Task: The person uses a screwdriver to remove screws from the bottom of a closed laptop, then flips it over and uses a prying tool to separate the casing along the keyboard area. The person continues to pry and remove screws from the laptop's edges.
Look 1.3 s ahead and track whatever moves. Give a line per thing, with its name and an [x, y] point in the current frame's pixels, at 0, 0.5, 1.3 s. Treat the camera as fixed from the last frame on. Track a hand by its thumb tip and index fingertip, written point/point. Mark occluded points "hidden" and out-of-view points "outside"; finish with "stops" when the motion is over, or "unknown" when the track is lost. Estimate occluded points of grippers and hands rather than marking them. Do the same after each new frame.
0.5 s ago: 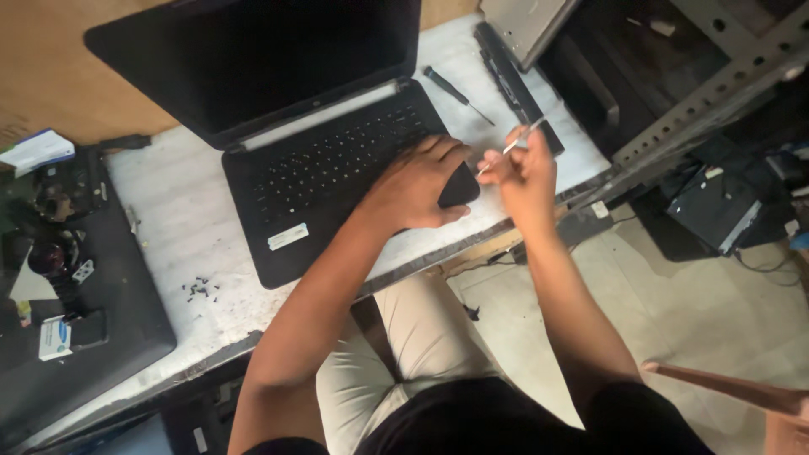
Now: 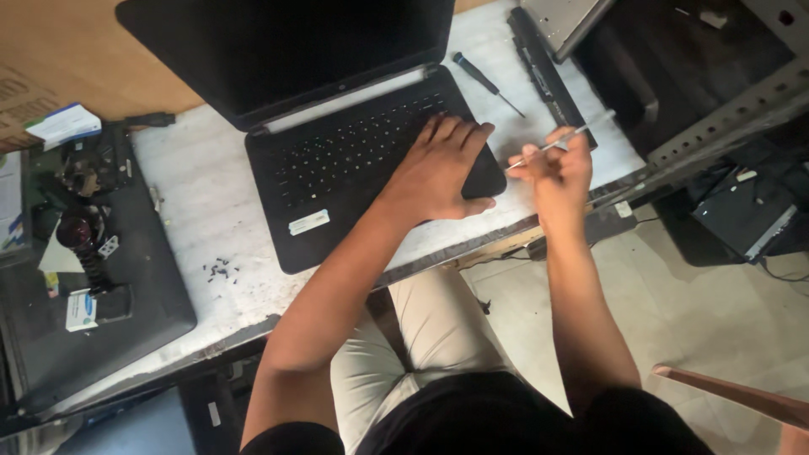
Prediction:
left hand: [486, 209]/[488, 128] [488, 207]/[487, 124] [487, 214]/[503, 159]

